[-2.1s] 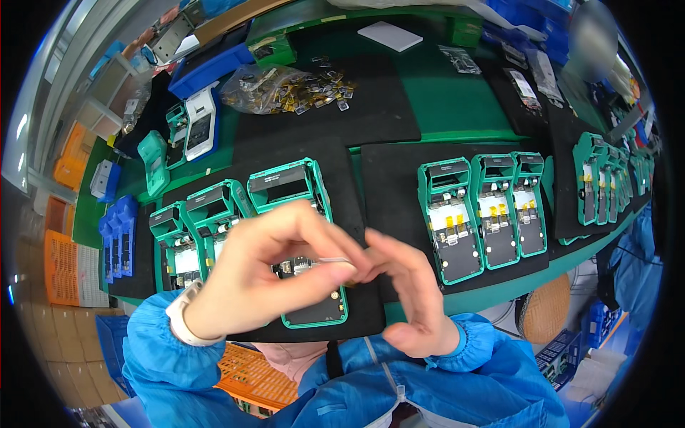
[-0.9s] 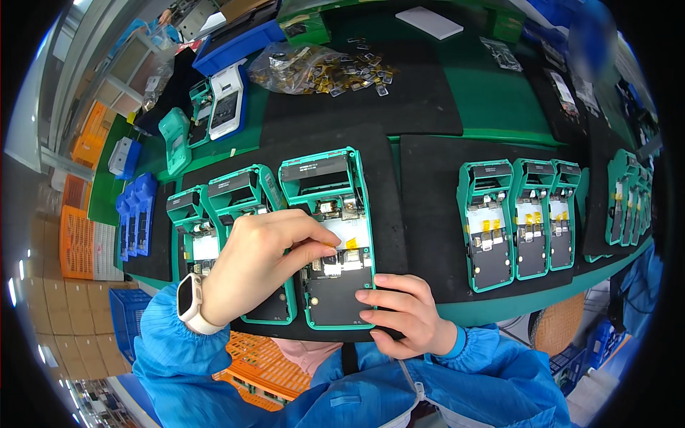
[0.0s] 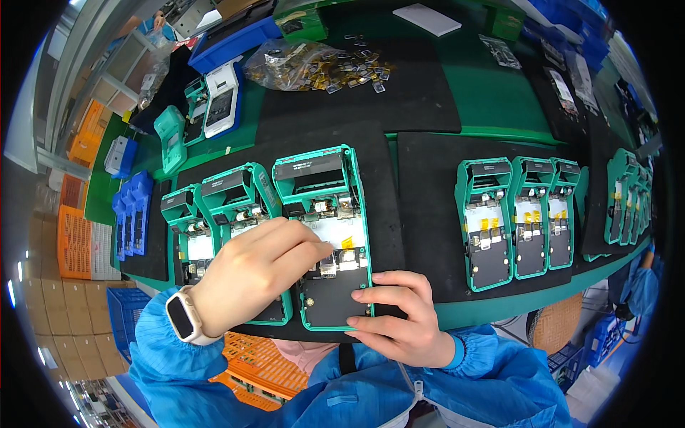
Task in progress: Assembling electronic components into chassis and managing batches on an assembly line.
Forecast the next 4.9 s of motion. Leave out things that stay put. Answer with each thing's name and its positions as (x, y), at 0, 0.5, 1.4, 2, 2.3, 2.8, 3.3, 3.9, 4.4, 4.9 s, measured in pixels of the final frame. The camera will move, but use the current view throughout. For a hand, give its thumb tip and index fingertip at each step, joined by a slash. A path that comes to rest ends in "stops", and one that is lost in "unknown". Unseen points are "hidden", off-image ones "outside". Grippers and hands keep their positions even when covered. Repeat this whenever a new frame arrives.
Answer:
small card with yellow tab: hidden hidden hidden hidden (333, 64) (316, 259) (252, 323) (254, 255) (253, 259) (253, 261)
small card with yellow tab: hidden hidden hidden hidden (332, 64) (317, 257) (318, 351) (287, 365) stops
left hand: (308, 265)/(323, 249) (316, 262)/(328, 247) (304, 90)/(311, 88) (334, 94)/(323, 90) (330, 68)/(328, 67) (321, 269)/(314, 260) (249, 322)/(255, 301) (249, 254)/(250, 244) (248, 253)/(253, 243) (252, 258)/(250, 248)
right hand: (355, 334)/(353, 323) (355, 334)/(353, 324) (356, 331)/(350, 322) (347, 340)/(340, 332) (348, 341)/(340, 334) (364, 354)/(366, 327) (319, 342)/(297, 325) (289, 349)/(277, 338) (287, 348)/(278, 338) (285, 346)/(276, 335)

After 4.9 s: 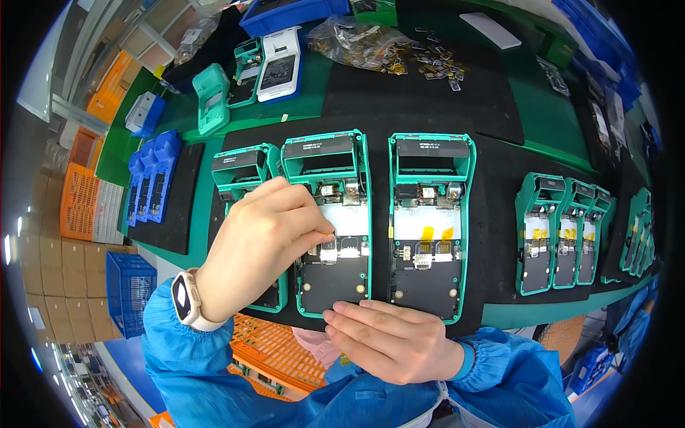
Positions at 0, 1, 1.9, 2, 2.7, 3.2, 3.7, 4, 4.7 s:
small card with yellow tab: (345, 360) hidden (349, 242) (345, 240) (346, 247) stops
left hand: (321, 241)/(322, 230) (342, 352)/(341, 335) (332, 248)/(344, 233) (331, 244)/(344, 229) (331, 255)/(344, 240) (353, 102)/(378, 81) (438, 82)/(429, 78) (440, 72)/(433, 69) (439, 70)/(430, 67)
right hand: (346, 342)/(338, 330) (348, 345)/(349, 333) (336, 344)/(341, 334) (344, 340)/(346, 335) (344, 338)/(342, 334) (339, 341)/(338, 334) (329, 355)/(326, 343) (327, 357)/(326, 344) (322, 361)/(317, 342)

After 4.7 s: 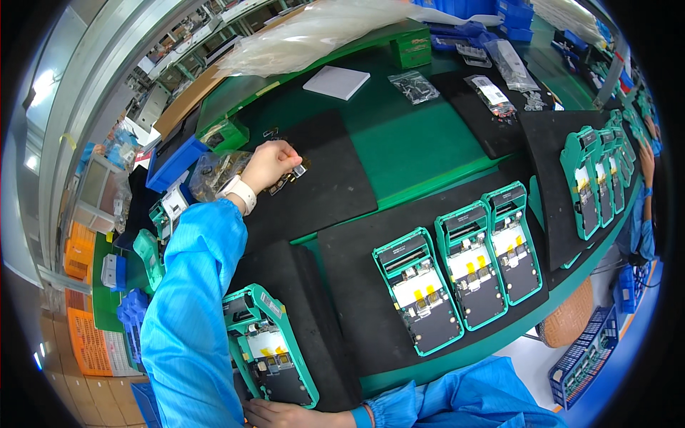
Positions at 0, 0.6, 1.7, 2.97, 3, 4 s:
small card with yellow tab: (299, 169) (298, 170) (187, 328) (201, 368) (201, 367) (183, 374)
small card with yellow tab: hidden (297, 170) (193, 327) hidden hidden (226, 421)
left hand: (300, 162)/(293, 162) (299, 169)/(299, 166) (186, 324)/(195, 315) (199, 360)/(196, 357) (200, 360)/(196, 357) outside/(216, 413)

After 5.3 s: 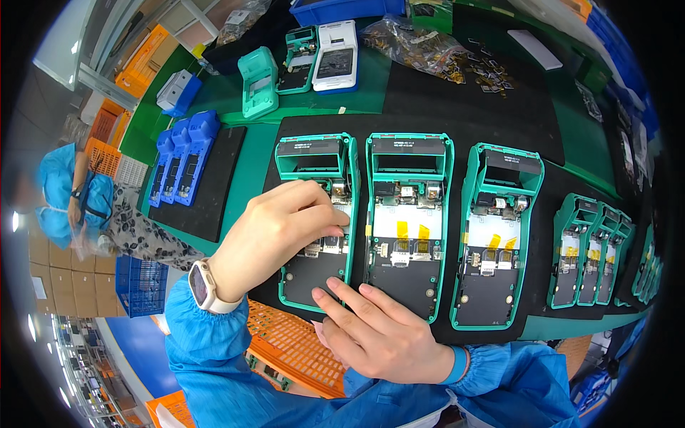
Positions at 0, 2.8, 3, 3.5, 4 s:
left hand: (333, 234)/(336, 223) (505, 349)/(523, 345) (503, 349)/(520, 344) (500, 346)/(512, 344) (516, 336)/(521, 337)

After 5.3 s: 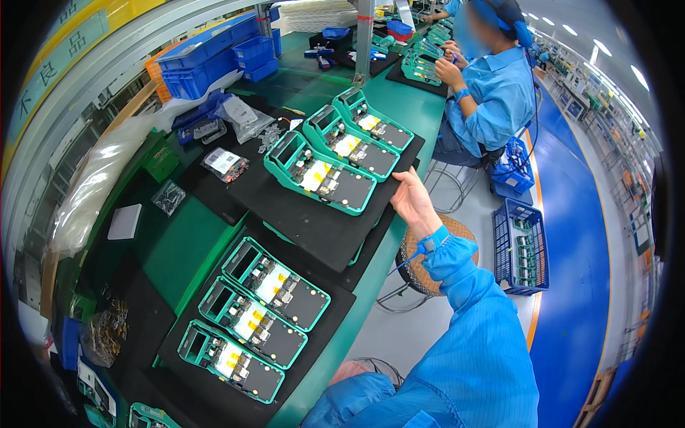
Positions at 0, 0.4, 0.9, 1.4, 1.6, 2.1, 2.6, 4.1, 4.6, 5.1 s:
black foam mat with three green chassis: (338, 155) (382, 116) (398, 109) (403, 104) (399, 103) stops
right hand: (395, 173)/(395, 157) (430, 127)/(424, 119) (435, 118)/(430, 112) (414, 131)/(435, 117) (397, 149)/(423, 125) (402, 146)/(421, 116) (412, 155)/(416, 141) unknown

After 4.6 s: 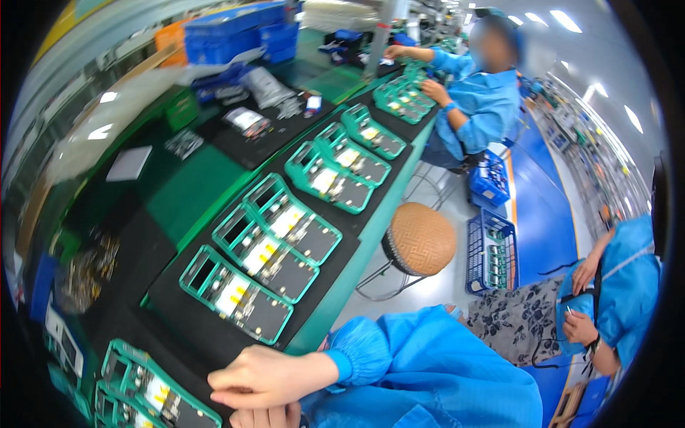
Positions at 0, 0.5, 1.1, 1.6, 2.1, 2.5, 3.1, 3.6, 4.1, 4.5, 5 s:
left hand: (293, 393)/(272, 388) (295, 393)/(271, 385) (340, 372)/(320, 360) (329, 377)/(310, 368) (302, 383)/(296, 377) (303, 388)/(297, 387) (305, 387)/(296, 385) (308, 384)/(298, 380) (310, 394)/(300, 384) outside (145, 385)/(115, 340)
right hand: (218, 399)/(238, 392) (223, 409)/(240, 401) (222, 411)/(240, 404) (233, 413)/(243, 406) (244, 368)/(271, 362) (244, 334)/(260, 339) (247, 327)/(255, 330) (252, 319)/(254, 318) (229, 353)/(255, 356) (233, 372)/(245, 375) (264, 386)/(238, 375)

